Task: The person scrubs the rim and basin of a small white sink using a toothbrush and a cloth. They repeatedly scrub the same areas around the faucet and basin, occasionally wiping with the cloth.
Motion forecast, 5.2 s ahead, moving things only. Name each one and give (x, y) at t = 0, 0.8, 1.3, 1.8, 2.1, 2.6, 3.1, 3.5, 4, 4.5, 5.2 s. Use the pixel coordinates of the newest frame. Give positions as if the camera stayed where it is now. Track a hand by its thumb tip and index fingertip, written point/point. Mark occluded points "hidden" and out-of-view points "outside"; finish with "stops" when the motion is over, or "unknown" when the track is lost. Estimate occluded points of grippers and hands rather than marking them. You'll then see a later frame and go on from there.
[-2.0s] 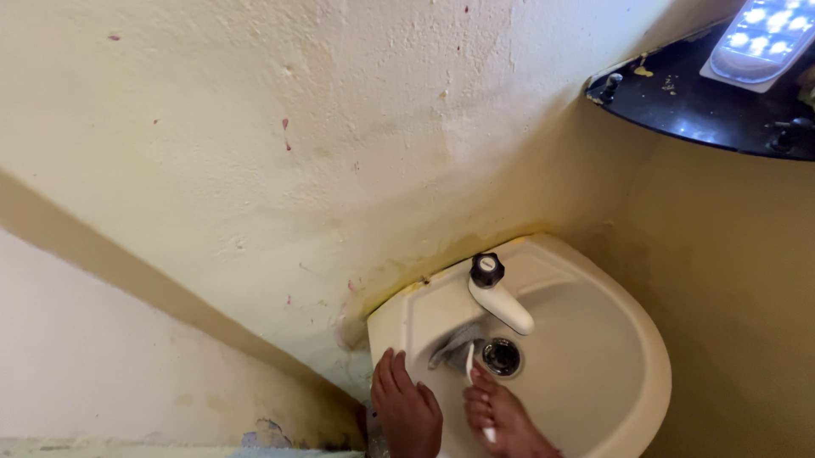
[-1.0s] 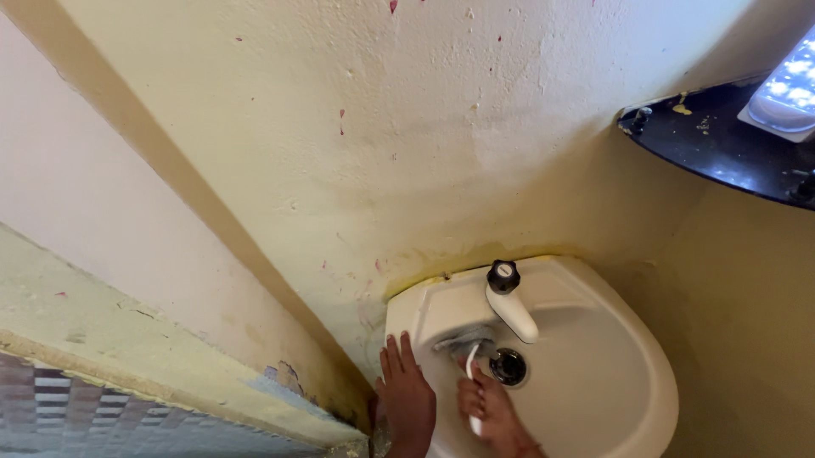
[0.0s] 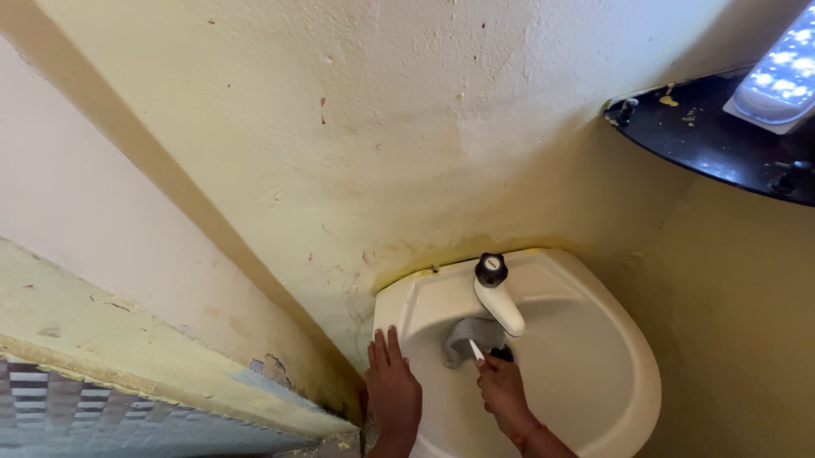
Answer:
white and blue toothbrush: (484, 368) (501, 356) (491, 365) (471, 342) (476, 346) (443, 356) (476, 358) (553, 391) (453, 308) (439, 324) (457, 315)
grey cloth: (469, 338) (470, 344) (480, 334) (440, 304) (441, 308) (430, 320) (420, 334) (426, 370) (414, 356) stops
left hand: (404, 361)/(391, 329) (403, 364)/(389, 331) (404, 364)/(389, 333) (404, 366)/(390, 332) (407, 368)/(394, 335) (407, 371)/(394, 341) (414, 368)/(391, 332) (414, 363)/(405, 367) (417, 355)/(396, 315) (418, 352)/(398, 305) (420, 352)/(398, 304)
right hand: (480, 363)/(472, 360) (492, 353)/(490, 351) (489, 365)/(488, 360) (478, 334)/(471, 346) (475, 320)/(470, 330) (452, 331)/(447, 344) (468, 353)/(469, 355) (546, 398)/(561, 389) (466, 343)/(460, 305) (463, 365)/(452, 316) (469, 357)/(460, 311)

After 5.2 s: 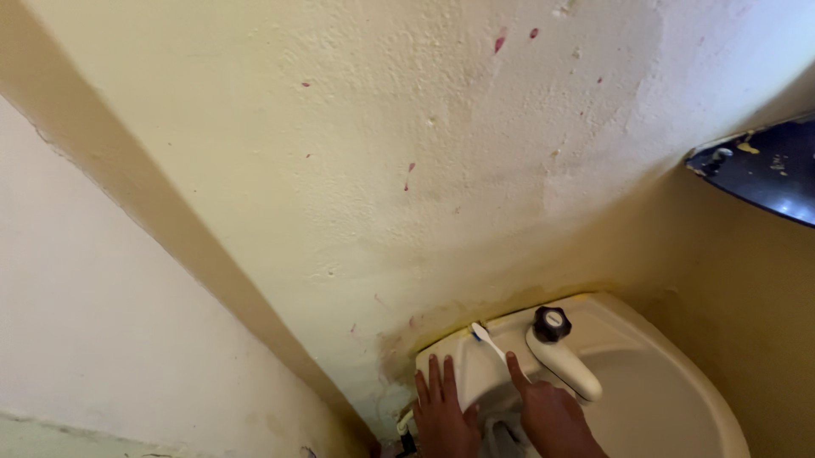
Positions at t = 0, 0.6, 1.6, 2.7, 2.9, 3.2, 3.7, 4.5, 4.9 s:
white and blue toothbrush: (506, 360) (505, 359) (444, 339) (477, 319) (458, 329) (474, 316) (473, 312) (453, 339) (456, 327)
left hand: (475, 407)/(444, 353) (474, 405)/(442, 352) (480, 394)/(415, 365) (484, 391)/(402, 359) stops
right hand: (525, 408)/(508, 355) (533, 416)/(511, 360) (453, 343)/(458, 340) (491, 314)/(472, 316) (469, 326)/(458, 326) (481, 317)/(473, 313) (488, 308)/(467, 311) (463, 339)/(453, 339) (469, 325)/(456, 326)

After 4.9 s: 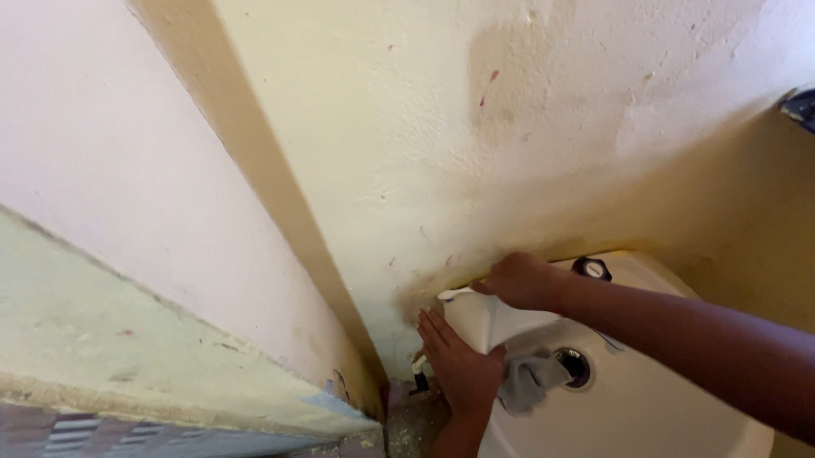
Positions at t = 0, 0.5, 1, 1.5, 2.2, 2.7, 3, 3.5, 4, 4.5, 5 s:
white and blue toothbrush: (479, 288) (476, 303) (476, 305) (492, 281) (492, 280) (476, 289) (518, 269) (508, 284) (529, 315) (544, 323) (521, 320)
left hand: (505, 346)/(426, 308) (506, 360)/(426, 318) (505, 378)/(418, 358) (491, 393)/(440, 347) (493, 383)/(463, 333) (492, 384)/(475, 331) (492, 386)/(476, 335) (489, 389)/(471, 336) (486, 392)/(463, 331) (488, 371)/(471, 309) (491, 367)/(474, 305)
right hand: (494, 286)/(478, 287) (490, 303)/(481, 302) (495, 314)/(478, 306) (535, 288)/(497, 282) (519, 273)/(485, 280) (500, 288)/(469, 290) (548, 267)/(515, 268) (546, 287)/(506, 278) (538, 365)/(526, 312) (544, 369)/(547, 326) (524, 371)/(524, 323)

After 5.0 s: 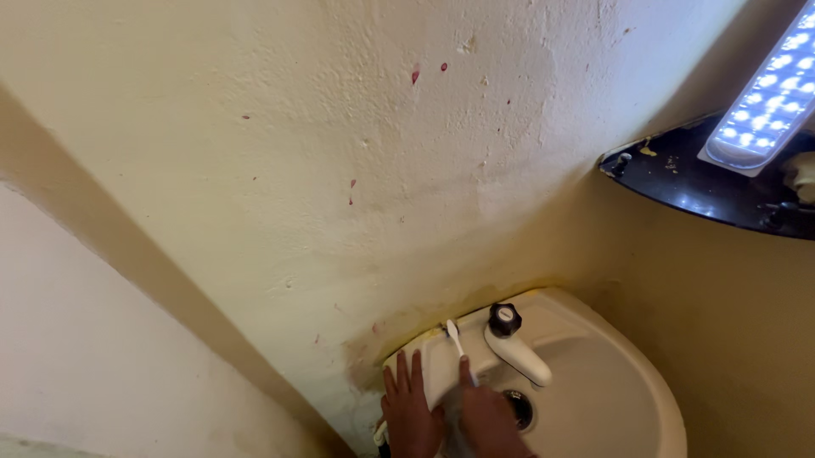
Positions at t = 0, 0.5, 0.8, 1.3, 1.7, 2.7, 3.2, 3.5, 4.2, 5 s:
white and blue toothbrush: (463, 358) (463, 362) (464, 363) (466, 358) (484, 355) (463, 360) (468, 353) (462, 361) (456, 368) (500, 379)
right hand: (475, 407)/(467, 360) (479, 410)/(474, 358) (473, 410)/(470, 363) (475, 407)/(472, 358) (489, 404)/(485, 354) (475, 410)/(471, 356) (486, 405)/(482, 352) (479, 404)/(474, 353) (479, 414)/(457, 363) (514, 420)/(513, 368)

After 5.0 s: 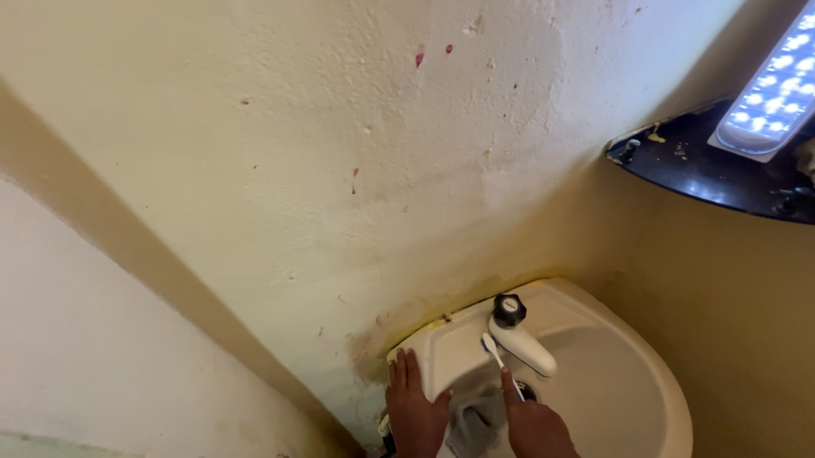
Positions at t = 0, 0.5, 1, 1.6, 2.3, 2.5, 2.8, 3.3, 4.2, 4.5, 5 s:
white and blue toothbrush: (504, 369) (489, 349) (560, 359) (549, 330) (570, 293) (529, 295) (569, 279) (558, 281) (579, 302) (584, 296) (589, 303)
left hand: (448, 391)/(406, 345) (442, 392)/(419, 343) (452, 380)/(462, 339) (533, 382)/(477, 328) (544, 416)/(476, 335) (545, 416)/(477, 336) (544, 413)/(477, 334) (538, 410)/(474, 330) (534, 410)/(473, 330) (520, 376)/(469, 325) (522, 345)/(466, 334)
right hand: (518, 410)/(518, 358) (485, 397)/(494, 347) (587, 387)/(565, 351) (577, 342)/(546, 319) (600, 302)/(567, 283) (551, 294)/(521, 286) (570, 277)/(557, 271) (569, 282)/(560, 279) (586, 315)/(582, 315) (590, 312)/(585, 314) (600, 314)/(599, 323)

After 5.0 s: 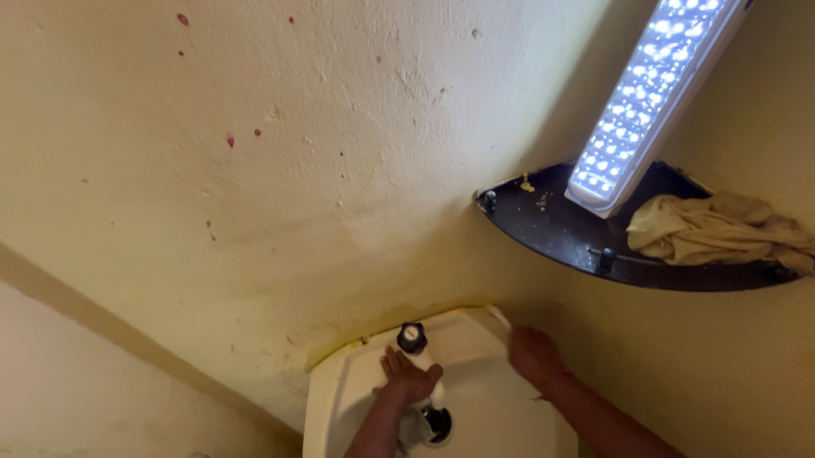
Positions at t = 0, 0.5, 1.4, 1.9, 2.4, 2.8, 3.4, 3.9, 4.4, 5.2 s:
white and blue toothbrush: (509, 329) (494, 335) (496, 330) (516, 317) (494, 335) (496, 338) (501, 335) (499, 333) (516, 347) (458, 364)
right hand: (517, 341)/(519, 348) (515, 341)/(508, 327) (518, 355)/(499, 324) (540, 326)/(516, 312) (515, 357)/(493, 327) (513, 367)/(493, 330) (521, 361)/(497, 328) (522, 355)/(496, 326) (546, 375)/(516, 341) (483, 404)/(462, 358)

